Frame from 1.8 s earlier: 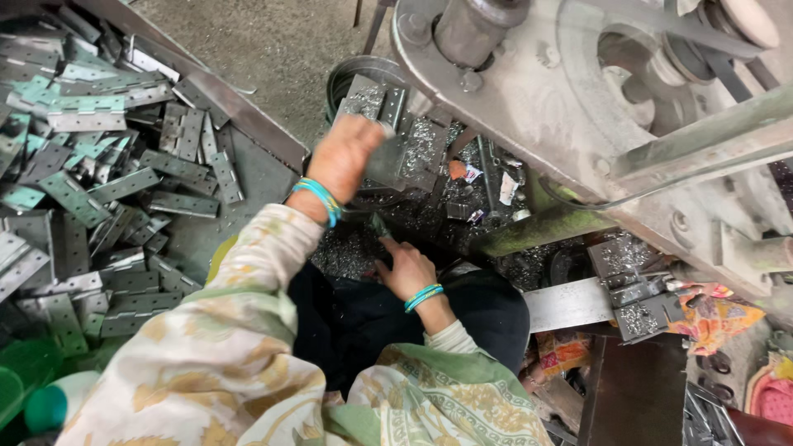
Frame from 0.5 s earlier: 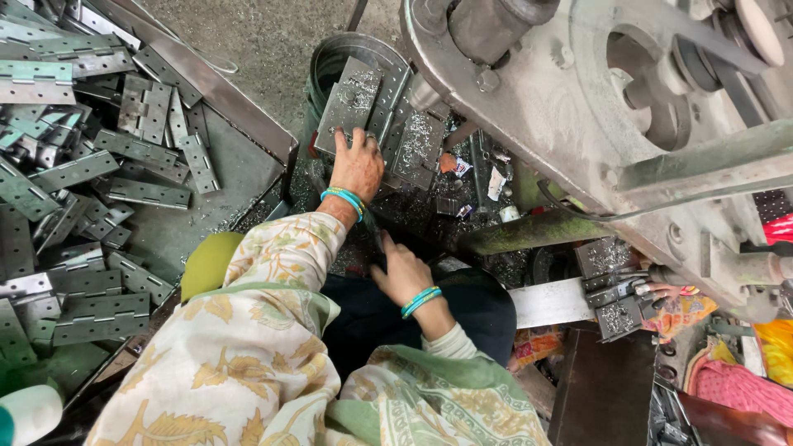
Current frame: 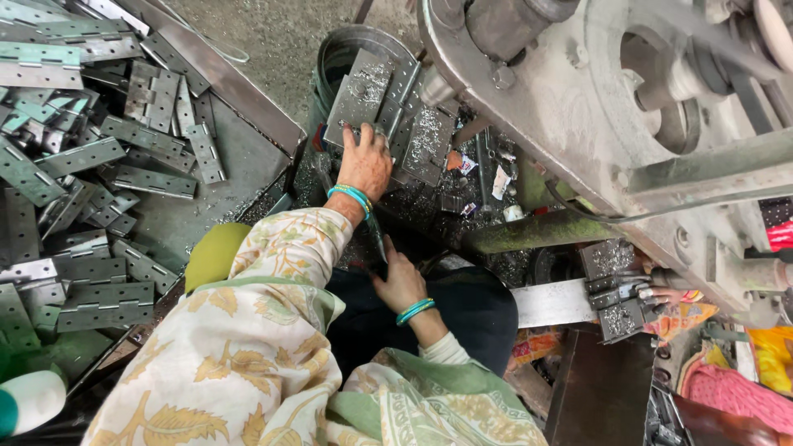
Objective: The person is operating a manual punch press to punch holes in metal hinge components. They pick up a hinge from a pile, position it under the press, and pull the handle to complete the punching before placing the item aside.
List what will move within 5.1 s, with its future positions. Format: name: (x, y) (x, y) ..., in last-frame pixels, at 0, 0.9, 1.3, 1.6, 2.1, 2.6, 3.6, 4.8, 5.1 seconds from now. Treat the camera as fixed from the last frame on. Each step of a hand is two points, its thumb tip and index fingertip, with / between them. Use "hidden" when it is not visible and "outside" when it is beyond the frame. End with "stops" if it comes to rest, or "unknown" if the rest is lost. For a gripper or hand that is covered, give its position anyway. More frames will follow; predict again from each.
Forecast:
steel hinge: (393, 128) (397, 119) (398, 112) (403, 102) (405, 99) (403, 99) (393, 116) (387, 162) (412, 152)
left hand: (385, 161)/(380, 148) (389, 152)/(385, 143) (387, 149)/(384, 139) (391, 131)/(388, 122) (389, 139)/(388, 125) (390, 133)/(387, 120) (381, 155)/(377, 141) (372, 170)/(376, 157) (373, 155)/(378, 144)
right hand: (370, 273)/(388, 233) (384, 261)/(394, 225) (369, 286)/(384, 242) (379, 270)/(389, 231) (381, 263)/(390, 226) (372, 272)/(383, 231) (377, 260)/(385, 219) (376, 253)/(389, 217) (422, 189)/(437, 167)

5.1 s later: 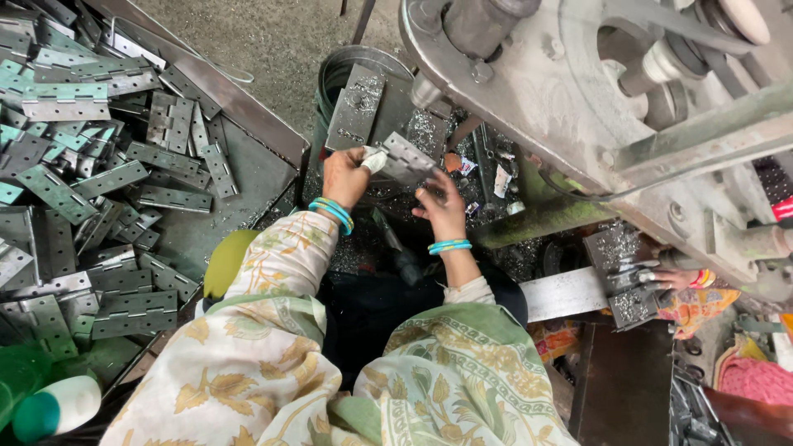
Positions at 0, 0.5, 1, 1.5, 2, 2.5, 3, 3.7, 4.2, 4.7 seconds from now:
bent metal press handle: (380, 219) (380, 219) (375, 223) (377, 221) (375, 221) (375, 216) (368, 241) (369, 247) (366, 240) (372, 239)
steel hinge: (408, 159) (377, 146) (381, 146) (380, 144) (380, 142) (382, 136) (379, 136) (387, 131) (387, 111) (389, 107)
left hand: (371, 164)/(374, 154) (367, 155)/(360, 133) (380, 177)/(371, 163) (375, 173)/(371, 163) (378, 172)/(371, 160) (373, 166)/(370, 155) (375, 168)/(370, 158) (377, 159)/(374, 155) (375, 146)/(373, 140) (386, 146)/(379, 135)
right hand: (420, 192)/(433, 170) (386, 185)/(380, 163) (384, 262)/(389, 227) (382, 258)/(392, 228) (378, 250)/(388, 222) (378, 252)/(387, 222) (367, 292)/(379, 248) (368, 294)/(379, 257) (365, 293)/(376, 254) (376, 285)/(382, 246)

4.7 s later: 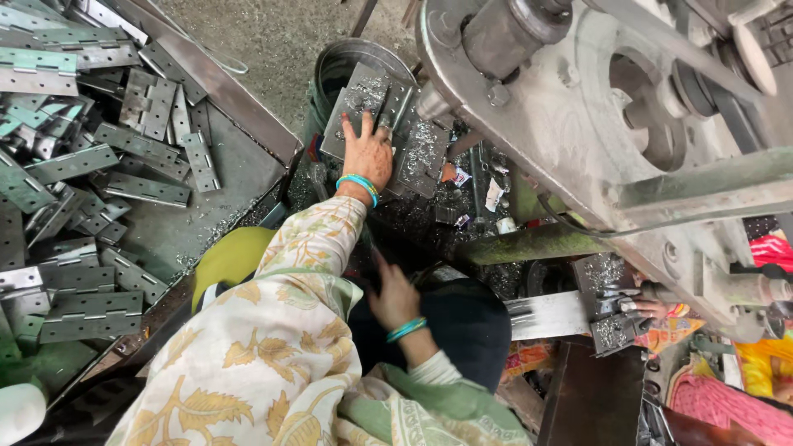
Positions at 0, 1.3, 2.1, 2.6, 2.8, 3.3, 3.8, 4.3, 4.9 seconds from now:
bent metal press handle: (367, 242) (362, 214) (380, 221) (377, 223) (372, 226) (368, 224) (370, 224) (374, 220) (360, 238)
steel hinge: hidden hidden (200, 196) (194, 202) (198, 211) (199, 208) (307, 121) (380, 152) (382, 138)
left hand: (392, 149)/(385, 137) (185, 201)/(191, 188) (181, 212)/(191, 192) (179, 229)/(180, 194) (177, 224)/(182, 201) (181, 220)/(184, 207) (317, 135)/(306, 102) (370, 179)/(377, 154) (374, 168)/(372, 153)
right hand: (367, 289)/(378, 251) (375, 260)/(382, 228) (379, 266)/(388, 234) (379, 267)/(386, 234) (377, 269)/(383, 235) (374, 269)/(381, 234) (370, 268)/(379, 234) (368, 273)/(381, 233) (353, 292)/(370, 252)

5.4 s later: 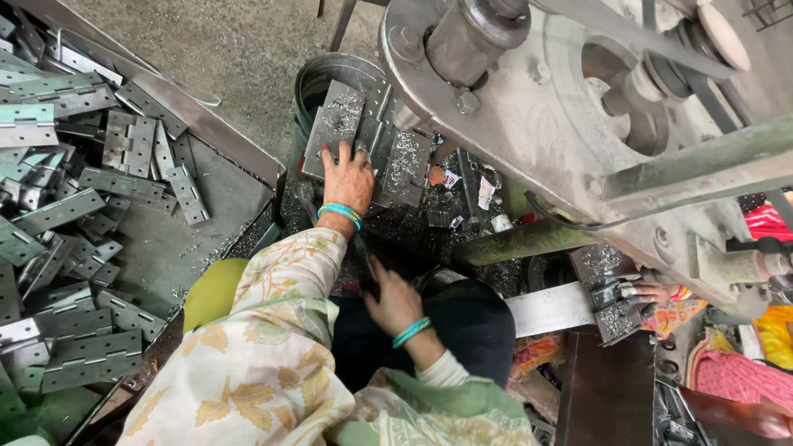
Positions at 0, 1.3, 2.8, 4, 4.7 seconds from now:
steel hinge: (372, 140) (378, 119) (386, 199) (368, 154) (372, 133)
left hand: (367, 173)/(363, 163) (371, 156)/(367, 136) (372, 192)/(364, 182) (358, 181)/(357, 168) (363, 159)/(361, 153)
right hand: (368, 298)/(374, 256) (354, 307)/(361, 267) (398, 228)/(416, 197) (357, 310)/(372, 270) (370, 293)/(376, 254)

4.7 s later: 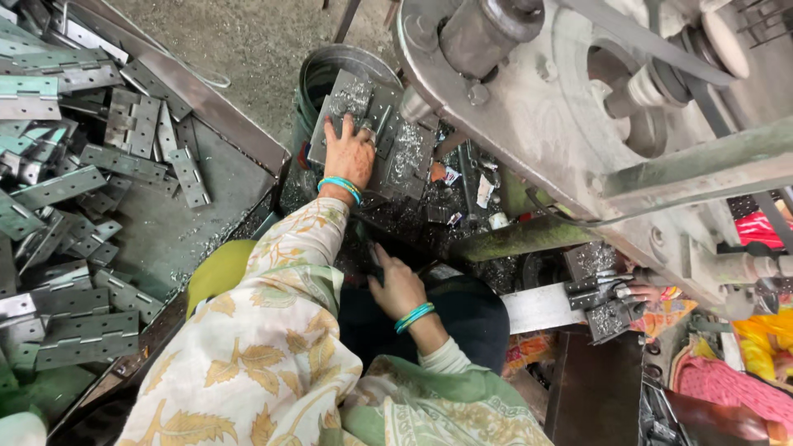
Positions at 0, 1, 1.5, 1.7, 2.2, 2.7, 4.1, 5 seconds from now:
steel hinge: (380, 126) (383, 115) (385, 114) (385, 114) (385, 114) (385, 114) (389, 99) (392, 87)
steel hinge: (190, 177) (190, 177) (199, 174) (202, 178) (189, 216) (377, 164) (376, 145) (380, 132)
left hand: (370, 151)/(369, 145) (363, 143)/(358, 126) (212, 191)/(201, 174) (207, 208)/(204, 193) (182, 229)/(168, 205) (358, 173)/(360, 156) (368, 179)/(364, 171) (369, 166)/(368, 155)
right hand: (373, 284)/(380, 246) (372, 289)/(377, 250) (369, 271)/(374, 237) (369, 271)/(374, 238) (369, 276)/(376, 241) (367, 277)/(374, 242) (371, 278)/(381, 240) (362, 302)/(372, 258)

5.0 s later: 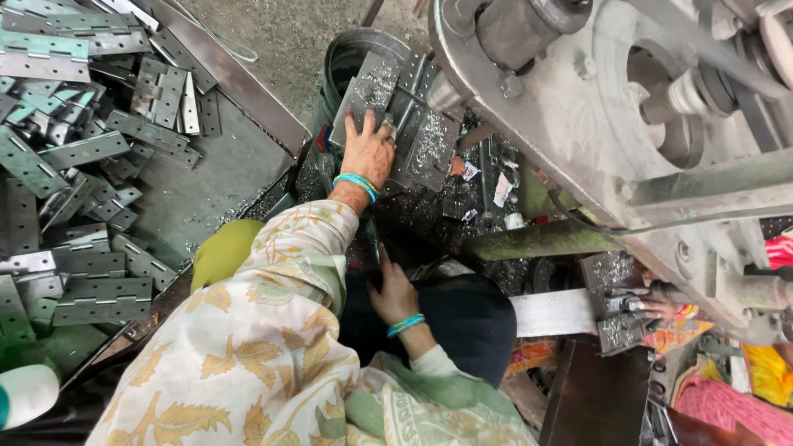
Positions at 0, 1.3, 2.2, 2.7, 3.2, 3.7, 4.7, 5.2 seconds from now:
bent metal press handle: (373, 235) (372, 221) (380, 213) (380, 213) (378, 217) (372, 219) stops
steel hinge: (404, 118) (403, 112) (401, 162) (398, 150) (393, 132) (394, 121) (404, 99) (404, 106)
left hand: (389, 152)/(388, 141) (392, 148)/(390, 126) (382, 165)/(386, 153) (379, 133)/(374, 111) (382, 162)/(381, 144) (380, 151)/(380, 139) (394, 128)/(390, 122) (397, 137)/(393, 125)
right hand: (370, 288)/(383, 246) (373, 270)/(383, 232) (403, 227)/(420, 197) (415, 181)/(420, 168) (381, 265)/(398, 223) (376, 267)/(391, 232) (372, 277)/(382, 237) (379, 276)/(386, 236)

